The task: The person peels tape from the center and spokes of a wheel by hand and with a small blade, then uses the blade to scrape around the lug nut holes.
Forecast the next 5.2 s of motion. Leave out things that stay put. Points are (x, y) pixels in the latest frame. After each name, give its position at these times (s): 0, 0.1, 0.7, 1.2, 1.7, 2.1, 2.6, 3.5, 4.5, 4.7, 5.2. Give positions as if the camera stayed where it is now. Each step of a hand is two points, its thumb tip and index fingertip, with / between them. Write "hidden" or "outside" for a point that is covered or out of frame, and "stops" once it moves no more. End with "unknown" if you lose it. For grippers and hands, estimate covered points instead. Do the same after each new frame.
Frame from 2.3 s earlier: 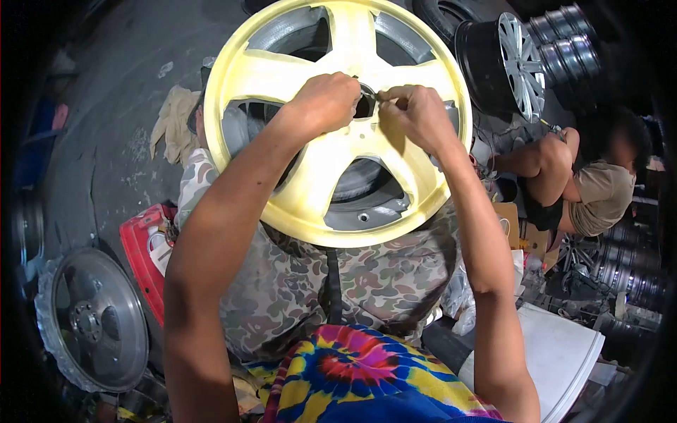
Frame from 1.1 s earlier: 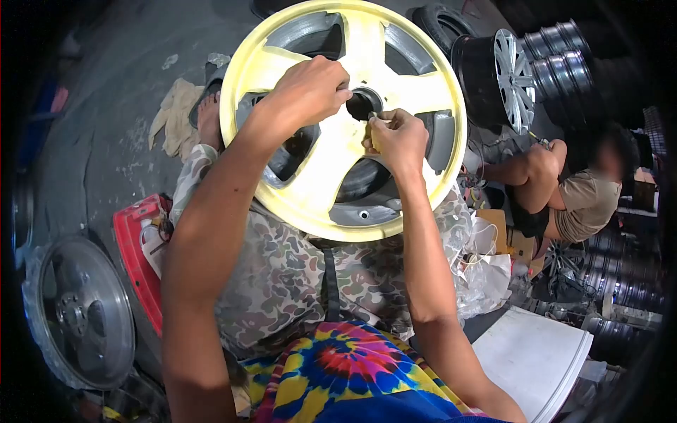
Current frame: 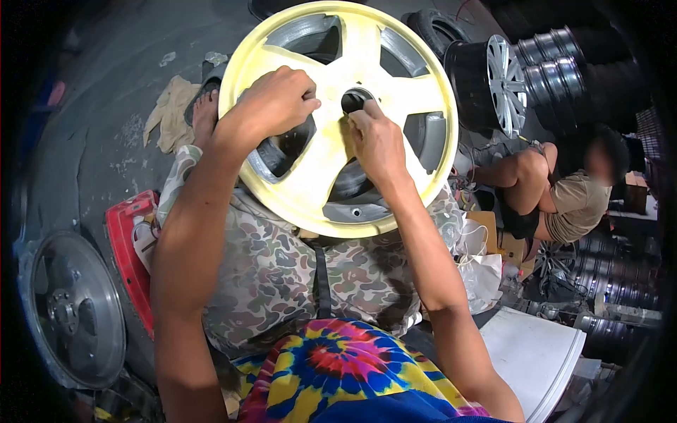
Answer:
small yellow-handled blade: (348, 124) (367, 113) (352, 117) (360, 124) (388, 122) (373, 128) (366, 135) (410, 154) (406, 159) stops
thin strip of masking tape: hidden hidden hidden hidden (351, 113) hidden hidden (363, 105) (312, 46) (316, 44) (309, 49)
left hand: (315, 102)/(302, 101) (313, 102)/(301, 101) (312, 106)/(300, 105) (312, 108)/(302, 106) (345, 108)/(339, 103) (352, 114)/(346, 115) (351, 114)/(348, 113) (359, 86)/(351, 82) (307, 41)/(305, 36) (310, 41)/(301, 40) (310, 45)/(300, 42)
right hand: (353, 127)/(356, 125) (369, 117)/(371, 118) (355, 115)/(357, 110) (361, 123)/(361, 117) (388, 122)/(390, 116) (378, 126)/(380, 125) (370, 124)/(374, 126) (411, 144)/(412, 141) (409, 152)/(405, 146) stops

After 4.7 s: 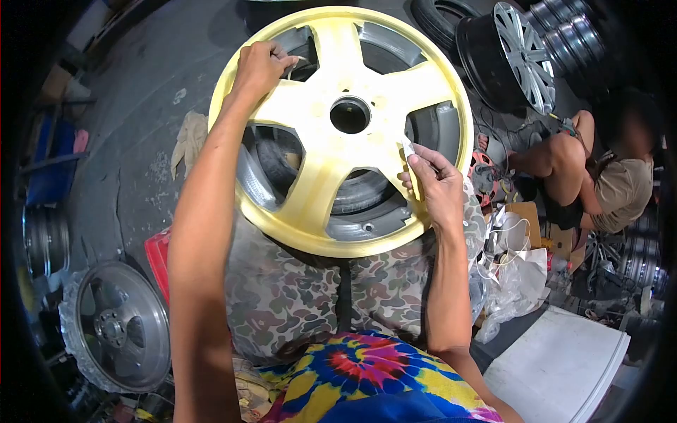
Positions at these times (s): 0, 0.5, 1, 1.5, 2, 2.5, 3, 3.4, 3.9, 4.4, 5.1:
small yellow-handled blade: (410, 163) (409, 163) (409, 163) (416, 165) (397, 156) (408, 163) (409, 124) (385, 128) (365, 95) (359, 100) (325, 99)
left hand: (289, 60)/(281, 62) (289, 64)/(281, 63) (292, 48)/(281, 55) (320, 129)/(309, 149) (314, 125)/(299, 142) (354, 178)/(354, 146) (366, 175)/(364, 150) (354, 159)/(354, 140) (321, 111)/(328, 88) (300, 120)/(315, 102) (321, 145)/(324, 116)
right hand: (411, 156)/(410, 150) (411, 156)/(409, 151) (411, 157)/(408, 152) (419, 154)/(418, 150) (400, 151)/(397, 144) (406, 153)/(400, 150) (416, 127)/(421, 122) (394, 138)/(397, 126) (370, 99)/(374, 91) (361, 100)/(361, 93) (331, 99)/(330, 92)

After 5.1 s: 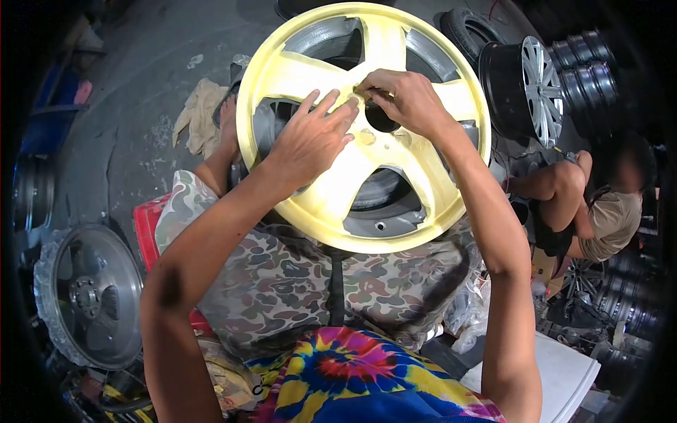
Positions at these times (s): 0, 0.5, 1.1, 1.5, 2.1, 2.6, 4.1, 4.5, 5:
yellow masked five-spoke wheel: (370, 121) (370, 121) (370, 121) (370, 121) (363, 122) (364, 140) (361, 120) stops
small yellow-handled blade: (362, 93) (365, 97) (367, 107) (387, 122) hidden hidden (379, 121) (380, 125) (376, 131)
left hand: (348, 137)/(356, 110) (351, 132)/(351, 105) (350, 130)/(349, 106) (350, 121)/(349, 107) (332, 40)/(296, 68) (315, 102)/(291, 133) (345, 142)/(353, 125) (352, 147)/(357, 126) (351, 146)/(356, 127)
right hand: (368, 95)/(368, 88) (373, 98)/(371, 96) (371, 106)/(368, 104) (384, 116)/(389, 113) (443, 223)/(431, 222) (473, 197)/(468, 195) (390, 128)/(381, 110) (382, 132)/(375, 118) (380, 133)/(379, 127)

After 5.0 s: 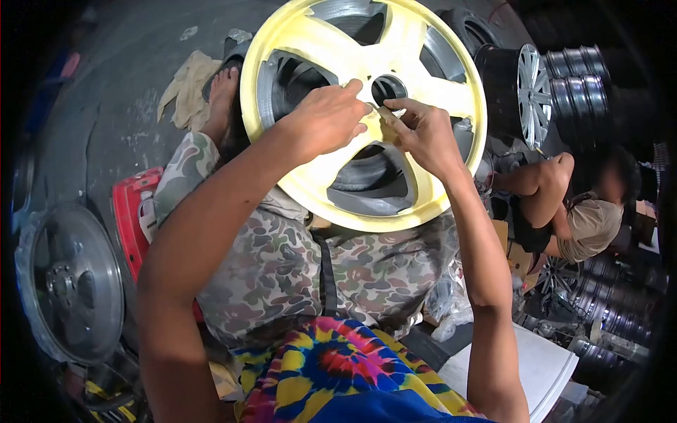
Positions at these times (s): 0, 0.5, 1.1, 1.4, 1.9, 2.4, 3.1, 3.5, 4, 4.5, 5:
small yellow-handled blade: (385, 115) (377, 123) (467, 161) hidden hidden hidden (399, 125) (396, 120) (386, 117) (400, 124) (397, 123)
left hand: (360, 128)/(365, 110) (359, 129)/(365, 112) (374, 34)/(353, 31) (360, 20)/(311, 35) (353, 28)/(305, 50) (352, 76)/(304, 91) (361, 92)/(344, 87) (357, 92)/(339, 88) (356, 92)/(338, 88) (364, 96)/(355, 91) (374, 106)/(371, 99)
right hand: (389, 118)/(387, 112) (378, 120)/(380, 120) (467, 162)/(472, 156) (450, 205)/(438, 203) (465, 197)/(455, 192) (494, 130)/(486, 131) (402, 130)/(405, 129) (398, 115)/(397, 126) (387, 120)/(392, 122) (404, 130)/(407, 128) (397, 130)/(399, 122)

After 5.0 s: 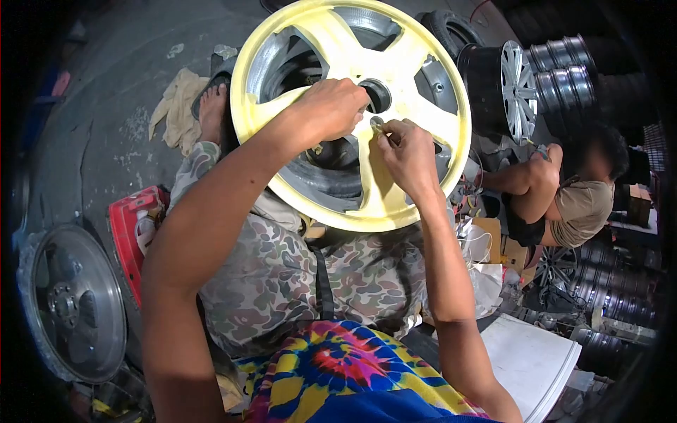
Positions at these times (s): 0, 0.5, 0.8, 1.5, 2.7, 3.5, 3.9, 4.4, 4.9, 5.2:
small yellow-handled blade: (380, 132) (396, 124) (391, 133) (380, 125) (384, 129) (383, 131) (378, 130) (419, 166) (434, 160) (397, 115)
small round masking tape scrap: (377, 123) (377, 123) hidden hidden hidden hidden hidden hidden (341, 51) (328, 99)
left hand: (357, 117)/(354, 110) (369, 118)/(370, 117) (368, 119)/(369, 122) (359, 117)/(372, 123) (370, 123)/(365, 121) (369, 121)/(369, 121) (360, 122)/(367, 125) (374, 122)/(364, 119) (339, 47)/(344, 48) (344, 106)/(335, 100)
right hand: (380, 139)/(382, 131) (402, 131)/(398, 122) (397, 142)/(395, 134) (392, 141)/(378, 127) (389, 131)/(394, 131) (393, 130)/(394, 132) (379, 124)/(381, 132) (418, 154)/(414, 150) (437, 148)/(431, 140) (397, 118)/(399, 114)

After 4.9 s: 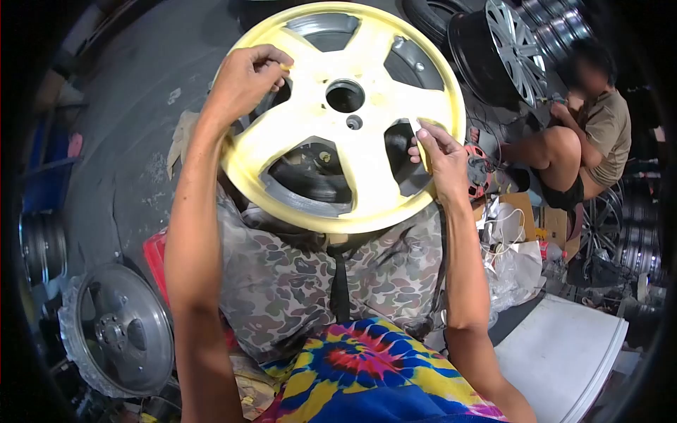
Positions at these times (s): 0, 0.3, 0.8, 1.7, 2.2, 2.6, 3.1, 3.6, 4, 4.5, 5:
small yellow-handled blade: (421, 144) (368, 109) (345, 106) (334, 88) (321, 99) (321, 100) (318, 101) (322, 101) (325, 100) (328, 105) (334, 108)
small round masking tape scrap: (285, 68) (286, 115) hidden hidden hidden hidden hidden hidden hidden hidden hidden
left hand: (281, 65)/(289, 63) (302, 118)/(296, 114) (289, 121)/(282, 128) (324, 122)/(319, 112) (312, 130)/(314, 114) (313, 129)/(317, 110) (315, 126)/(315, 108) (312, 125)/(313, 107) (313, 123)/(316, 107) (307, 122)/(314, 108) (289, 109)/(298, 95)
right hand: (420, 130)/(415, 124) (366, 112)/(370, 106) (336, 124)/(351, 125) (341, 90)/(342, 85) (324, 101)/(321, 95) (322, 99)/(320, 95) (321, 100)/(318, 98) (328, 100)/(326, 99) (334, 99)/(330, 94) (339, 104)/(334, 100) (334, 110)/(342, 109)

